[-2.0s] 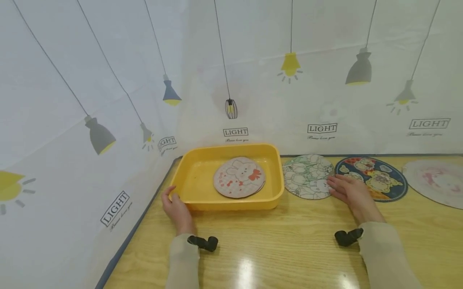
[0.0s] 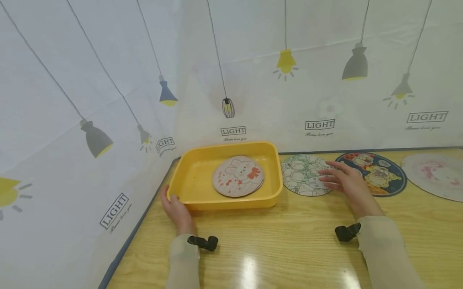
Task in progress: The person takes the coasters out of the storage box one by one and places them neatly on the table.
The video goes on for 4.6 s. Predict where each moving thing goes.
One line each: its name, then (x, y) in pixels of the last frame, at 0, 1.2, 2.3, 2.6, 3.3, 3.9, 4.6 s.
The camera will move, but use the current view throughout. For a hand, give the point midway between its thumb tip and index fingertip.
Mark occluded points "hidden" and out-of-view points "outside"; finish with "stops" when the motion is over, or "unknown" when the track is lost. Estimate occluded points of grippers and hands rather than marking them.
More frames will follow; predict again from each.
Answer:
right hand: (323, 164) (315, 159) (301, 161) (290, 165) (264, 179) (262, 179) (260, 174)

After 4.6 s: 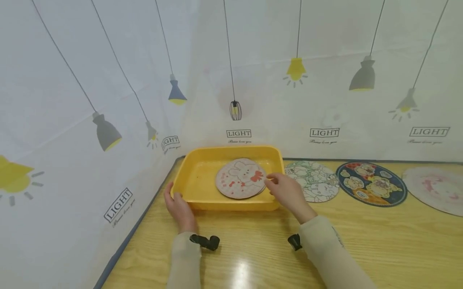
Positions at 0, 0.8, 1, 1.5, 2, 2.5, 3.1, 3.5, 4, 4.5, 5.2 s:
right hand: (264, 177) (260, 177) (255, 176) (251, 177) (252, 189) (253, 195) (254, 194) (254, 194) (254, 193) (252, 179) (247, 179)

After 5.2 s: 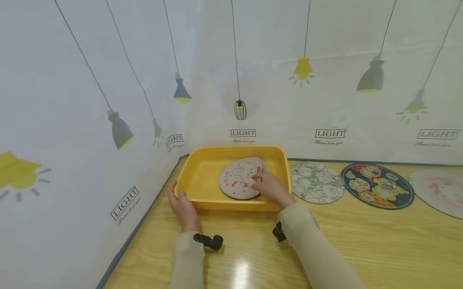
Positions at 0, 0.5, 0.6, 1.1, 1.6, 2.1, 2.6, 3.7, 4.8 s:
pink bunny coaster: (242, 178) (243, 180) (243, 181) (245, 179) (249, 177) (251, 174) (252, 172) (263, 175) (305, 187)
right hand: (251, 179) (252, 183) (252, 183) (255, 177) (262, 167) (264, 167) (267, 166) (286, 170) (329, 180)

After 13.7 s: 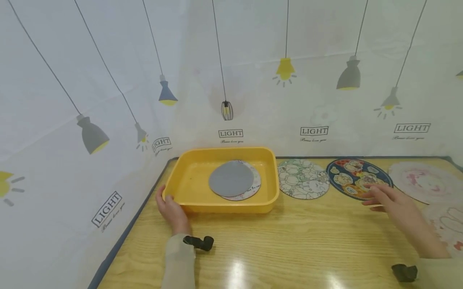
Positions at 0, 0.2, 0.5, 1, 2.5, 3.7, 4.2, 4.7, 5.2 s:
right hand: (362, 186) (351, 186) (339, 187) (316, 182) (258, 185) (243, 178) (241, 176) (241, 182) (242, 190)

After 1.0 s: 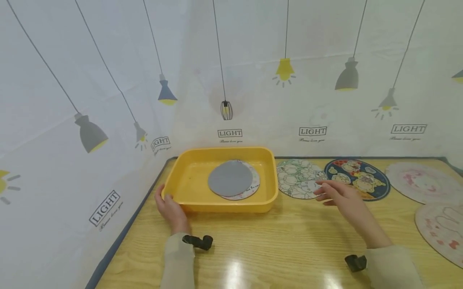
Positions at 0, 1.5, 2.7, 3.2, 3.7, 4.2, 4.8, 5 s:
right hand: (315, 182) (257, 184) (242, 177) (240, 176) (240, 182) (241, 189) (240, 177) (241, 175)

